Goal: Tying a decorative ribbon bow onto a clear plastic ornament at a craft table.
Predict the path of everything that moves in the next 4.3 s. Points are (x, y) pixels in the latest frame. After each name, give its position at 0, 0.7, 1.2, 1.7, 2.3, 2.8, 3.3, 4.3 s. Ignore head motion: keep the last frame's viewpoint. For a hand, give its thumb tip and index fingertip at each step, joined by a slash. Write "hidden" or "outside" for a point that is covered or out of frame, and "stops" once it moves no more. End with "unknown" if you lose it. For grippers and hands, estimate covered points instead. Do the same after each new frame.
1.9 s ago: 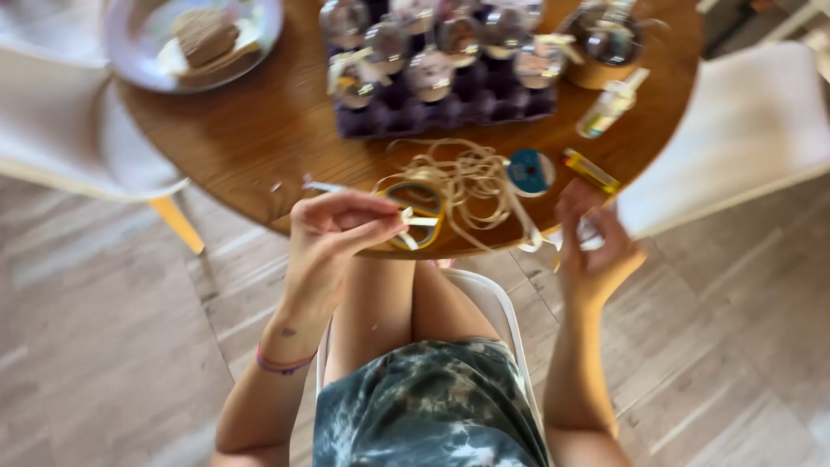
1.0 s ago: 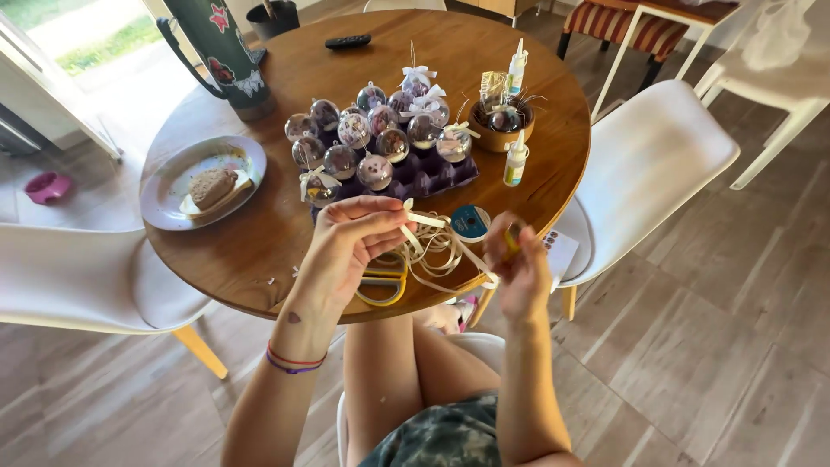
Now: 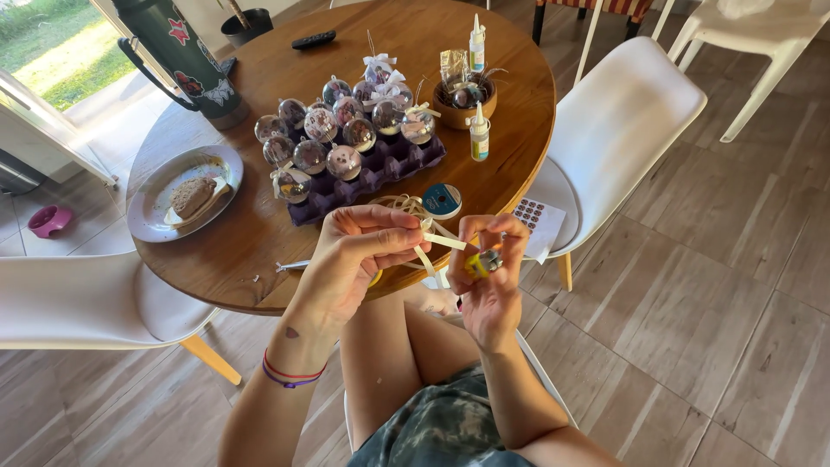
yellow lighter: (484, 263) (488, 265) (485, 264) (519, 255) (480, 282) (476, 286) (485, 288) (484, 268)
small cream ribbon bow: (427, 237) (440, 239) (440, 242) (437, 244) (406, 208) (427, 225) (430, 226) (436, 226)
left hand: (417, 234)/(418, 220) (432, 237)/(430, 225) (432, 240)/(434, 228) (429, 242)/(428, 230) (402, 216)/(395, 203) (420, 238)/(418, 221) (427, 238)/(421, 221) (430, 239)/(428, 219)
right hand: (500, 276)/(492, 231) (492, 280)/(506, 235) (488, 280)/(502, 233) (534, 269)/(529, 226) (477, 291)/(470, 293) (476, 293)/(464, 297) (484, 301)/(467, 290) (465, 286)/(510, 273)

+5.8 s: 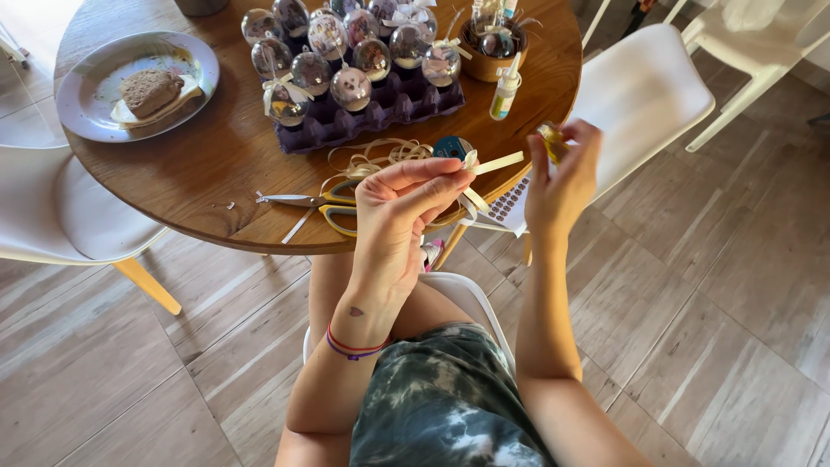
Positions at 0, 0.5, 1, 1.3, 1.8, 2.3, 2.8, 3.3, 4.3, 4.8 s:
yellow lighter: (552, 143) (498, 140) stops
small cream ribbon bow: (471, 169) (444, 187) (435, 218) (430, 223) (419, 227) (417, 230) (413, 233) (407, 236) (408, 244) (408, 245)
left hand: (468, 180)/(459, 159) (445, 199)/(434, 186) (429, 232)/(427, 207) (425, 245)/(419, 220) (417, 231)/(412, 224) (418, 231)/(410, 225) (418, 240)/(407, 235) (410, 238)/(399, 233) (412, 246)/(408, 242) (414, 249)/(403, 248)
right hand: (534, 132)/(564, 128) (487, 130)/(501, 122) (435, 226)/(437, 223) (442, 219)/(444, 221) (426, 225)/(423, 227) (428, 227)/(427, 230) (417, 239)/(424, 239) (430, 226)/(424, 237) (423, 243)/(426, 221) (411, 247)/(418, 241)

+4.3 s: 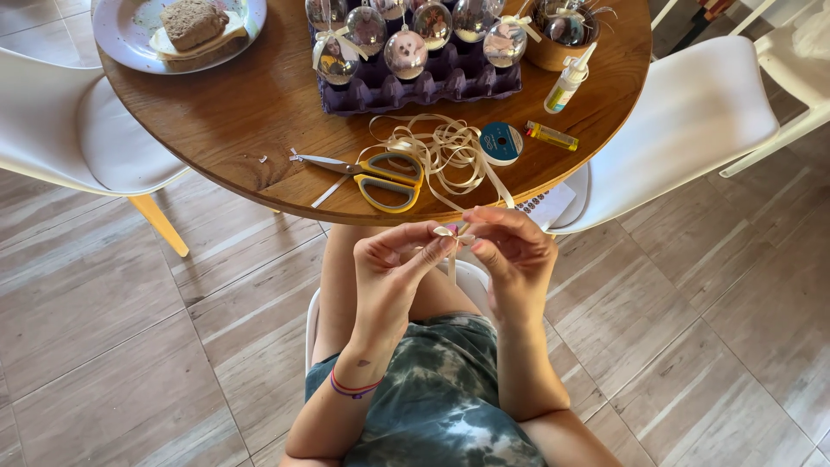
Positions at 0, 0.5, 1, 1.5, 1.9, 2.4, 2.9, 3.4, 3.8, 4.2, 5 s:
small cream ribbon bow: (453, 236) (452, 237) (451, 236) (454, 241) (453, 238) (450, 237) (445, 233) (442, 231) stops
left hand: (458, 240)/(454, 234) (459, 244)/(448, 240) (459, 244)/(453, 241) (461, 245)/(456, 245) (455, 241)/(452, 235) (454, 242)/(451, 237) (445, 241)/(444, 238) (446, 237)/(441, 229) (441, 239)/(436, 234) (432, 239)/(431, 236) (443, 254)/(440, 243)
right hand: (468, 238)/(473, 215) (454, 240)/(461, 234) (460, 230)/(460, 234) (467, 235)/(465, 239) (487, 242)/(488, 205) (451, 240)/(456, 236) (453, 233)/(456, 233) (448, 231)/(448, 230) (446, 231)/(447, 232) (436, 240)/(445, 240) (440, 237)/(444, 235)

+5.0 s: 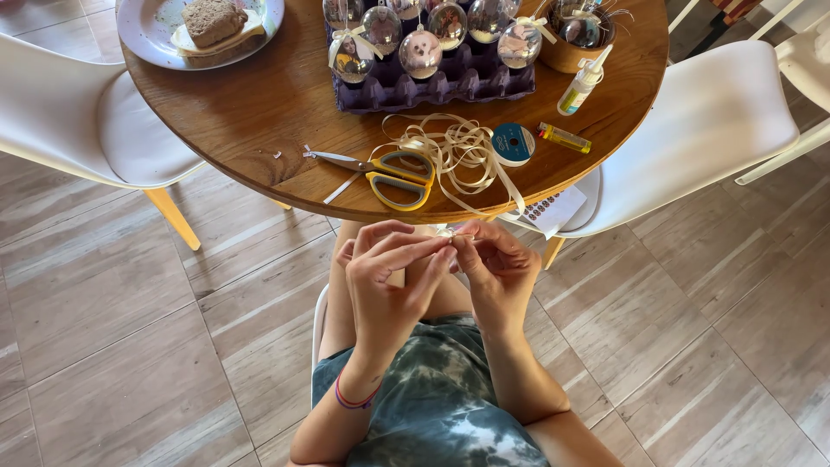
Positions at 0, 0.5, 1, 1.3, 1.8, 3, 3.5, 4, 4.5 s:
small cream ribbon bow: (449, 233) (438, 236) (441, 236) (445, 234) (443, 238) (429, 237) (424, 237) (423, 222) (432, 57)
left hand: (453, 252)/(450, 240) (433, 238)/(432, 240) (438, 232)/(440, 231) (445, 241)/(444, 233) (444, 246)/(437, 242) (426, 241)/(427, 246) (421, 239)/(422, 236) (420, 220)/(421, 225) (426, 52)/(425, 59)
right hand: (450, 235)/(454, 234) (437, 244)/(443, 244) (452, 237)/(450, 236) (459, 235)/(458, 233) (456, 240)/(454, 239) (441, 242)/(444, 231) (433, 239)/(437, 239) (419, 224)/(428, 221) (438, 57)/(437, 51)

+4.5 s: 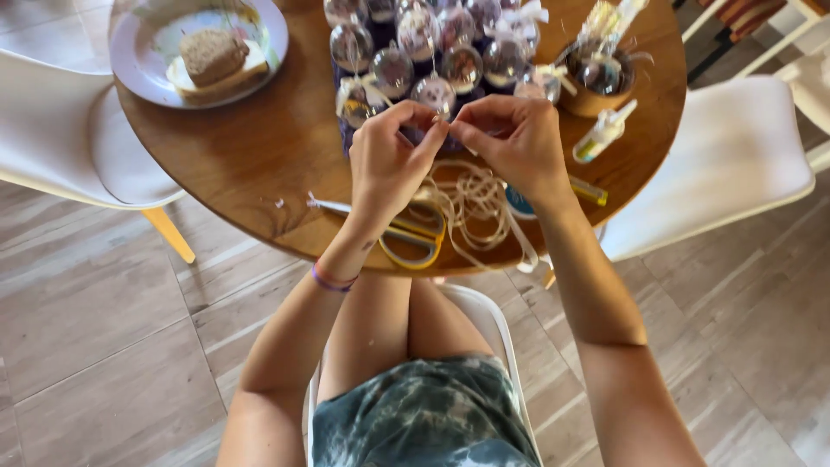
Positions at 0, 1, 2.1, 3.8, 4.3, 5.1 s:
small cream ribbon bow: (446, 123) (436, 80) (376, 203) (360, 188) stops
clear ball ornament with cream bow: (538, 86) (538, 86) (538, 86) (538, 86) (540, 90) (485, 270)
left hand: (442, 125)/(439, 129) (426, 76)/(425, 83) (359, 205)/(364, 206) outside (461, 434)/(476, 435) (496, 335)/(459, 248)
right hand: (453, 126)/(453, 121) (439, 75)/(447, 76) (384, 202)/(384, 194) (535, 188)/(609, 144) (512, 104)/(617, 30) (476, 324)/(582, 273)

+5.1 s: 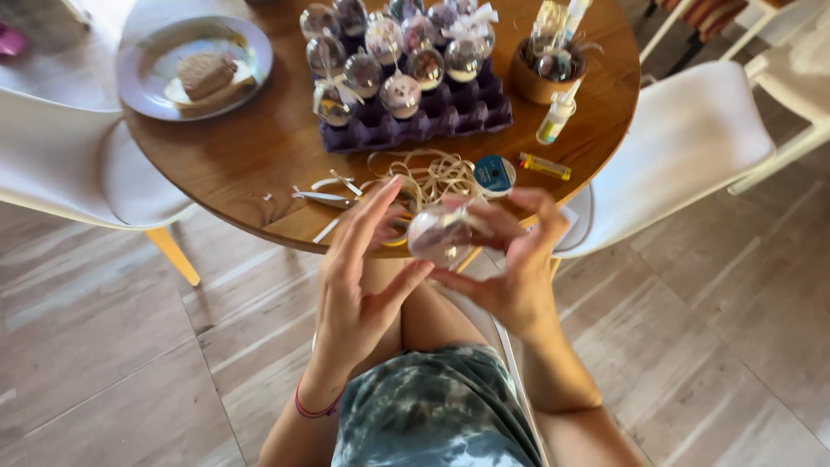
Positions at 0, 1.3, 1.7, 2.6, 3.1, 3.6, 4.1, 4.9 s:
clear ball ornament with cream bow: (441, 233) (446, 300) (454, 306) (447, 304) (436, 308) (428, 303) stops
left hand: (433, 265)/(393, 190) (450, 355)/(431, 308) (428, 344)/(431, 307) (410, 352)/(386, 325) (397, 333)/(395, 318) (403, 335)/(393, 314) (412, 349)/(398, 330) (405, 343)/(386, 335)
right hand: (426, 270)/(502, 209) (427, 345)/(465, 307) (425, 339)/(467, 307) (419, 337)/(458, 315) (405, 332)/(441, 307) (395, 326)/(431, 306) (397, 322)/(430, 304) (401, 319)/(433, 307)

